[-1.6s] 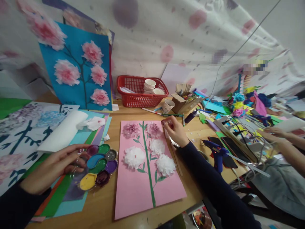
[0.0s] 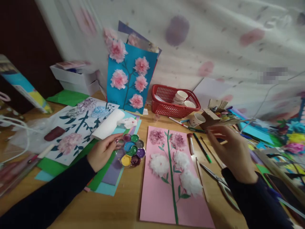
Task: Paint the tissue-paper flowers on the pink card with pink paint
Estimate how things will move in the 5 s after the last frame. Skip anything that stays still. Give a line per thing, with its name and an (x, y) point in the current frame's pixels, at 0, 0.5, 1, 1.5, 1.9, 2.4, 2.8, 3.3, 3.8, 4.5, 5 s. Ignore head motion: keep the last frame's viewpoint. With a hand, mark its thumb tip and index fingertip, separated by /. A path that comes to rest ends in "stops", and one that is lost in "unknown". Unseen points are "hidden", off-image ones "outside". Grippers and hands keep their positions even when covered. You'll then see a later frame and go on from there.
white-handled makeup brush with pink bristles: (191, 144) (191, 144) (202, 145) (192, 142) (189, 138) (176, 128) (132, 134) (132, 128) (126, 127) (155, 119) (186, 143)
left hand: (121, 140)/(123, 135) (141, 174)/(138, 177) (160, 192)/(177, 192) (167, 193)/(176, 191) (169, 196)/(175, 191) (174, 196)/(175, 189) (172, 193)/(171, 194) (113, 141)/(112, 145) (115, 143)/(113, 144) (115, 143)/(115, 141) (174, 192)/(176, 184)

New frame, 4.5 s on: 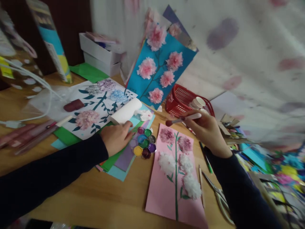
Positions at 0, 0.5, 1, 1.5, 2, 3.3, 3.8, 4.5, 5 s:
white-handled makeup brush with pink bristles: (183, 119) (203, 151) (201, 153) (207, 146) (213, 148) (220, 165) (220, 163) (225, 160) (230, 164)
left hand: (133, 132)/(130, 129) (179, 192)/(181, 185) (180, 195)/(183, 188) (177, 195)/(181, 187) (183, 190)/(182, 173) (184, 189)/(181, 168) (184, 190)/(182, 168) (185, 182)/(184, 169) (194, 137)/(193, 132)
right hand: (182, 121)/(181, 122) (200, 147)/(199, 151) (200, 145)/(200, 150) (202, 144)/(204, 150) (207, 147)/(205, 151) (221, 160)/(214, 162) (221, 156)/(214, 161) (224, 154)/(215, 157) (230, 159)/(220, 162)

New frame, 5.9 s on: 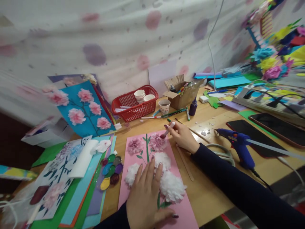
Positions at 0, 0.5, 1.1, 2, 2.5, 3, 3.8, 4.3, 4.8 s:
white-handled makeup brush with pink bristles: (168, 130) (165, 141) (162, 140) (130, 149) (98, 157) (99, 159) stops
left hand: (175, 214)/(161, 166) (181, 201)/(156, 163) (183, 200)/(157, 163) (97, 178)/(93, 166) (90, 169)/(93, 167) stops
right hand: (165, 126)/(169, 132) (164, 136)/(165, 140) (163, 136)/(164, 139) (116, 153)/(123, 150) (94, 162)/(97, 158) (96, 159)/(104, 157) (98, 161)/(108, 154) (97, 162)/(106, 156) (98, 160)/(103, 157)

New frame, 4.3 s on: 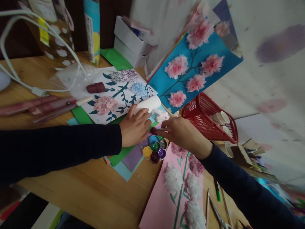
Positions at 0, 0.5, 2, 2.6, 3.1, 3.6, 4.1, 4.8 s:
white-handled makeup brush with pink bristles: (161, 130) (160, 129) (235, 182) (231, 189) (232, 193) (218, 193) (222, 196) (211, 159)
left hand: (148, 129)/(147, 126) (148, 128)/(147, 126) (198, 206)/(197, 181) (196, 214)/(195, 181) (200, 224)/(197, 185) outside/(194, 188) outside/(193, 189) outside/(191, 189)
right hand: (158, 130)/(166, 133) (159, 129)/(163, 130) (238, 178)/(230, 183) (235, 184)/(224, 185) (234, 188)/(223, 190) (219, 190)/(215, 192) (218, 189)/(216, 196) (208, 156)/(208, 162)

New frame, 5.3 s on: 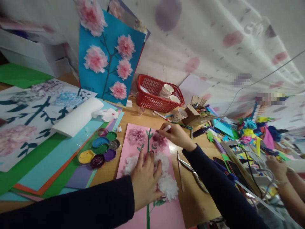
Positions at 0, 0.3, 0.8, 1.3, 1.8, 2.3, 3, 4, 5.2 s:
white-handled makeup brush with pink bristles: (162, 132) (171, 129) (180, 140) (177, 146) (169, 150) (178, 152) (179, 144) (163, 127) (167, 133)
left hand: (166, 193)/(160, 161) (166, 194)/(160, 162) (164, 194)/(160, 166) (166, 202)/(159, 169) (163, 195)/(159, 170) (162, 194)/(159, 169) (162, 194)/(157, 169) (161, 196)/(158, 171) (161, 196)/(159, 172)
right hand: (159, 131)/(163, 134) (165, 131)/(168, 135) (176, 142)/(175, 145) (179, 143)/(177, 144) (173, 148)/(171, 149) (175, 149)/(173, 152) (172, 142)/(172, 147) (160, 124)/(165, 129) (160, 132)/(167, 138)

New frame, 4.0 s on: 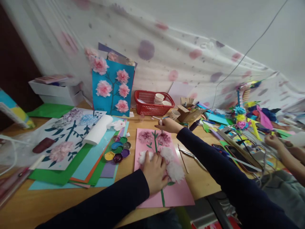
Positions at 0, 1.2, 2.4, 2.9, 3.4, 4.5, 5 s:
white-handled makeup brush with pink bristles: (161, 125) (164, 129) (163, 127) (154, 124) (148, 133) (215, 156) (194, 141)
left hand: (170, 176)/(164, 159) (170, 177)/(165, 160) (169, 177)/(165, 160) (169, 177)/(164, 160) (169, 177)/(164, 160) (166, 203)/(162, 175) (154, 160)/(155, 156)
right hand: (158, 123)/(163, 127) (159, 129)/(165, 133) (160, 122)/(160, 130) (152, 118)/(151, 127) (142, 129)/(148, 136) (210, 151)/(203, 150) unknown

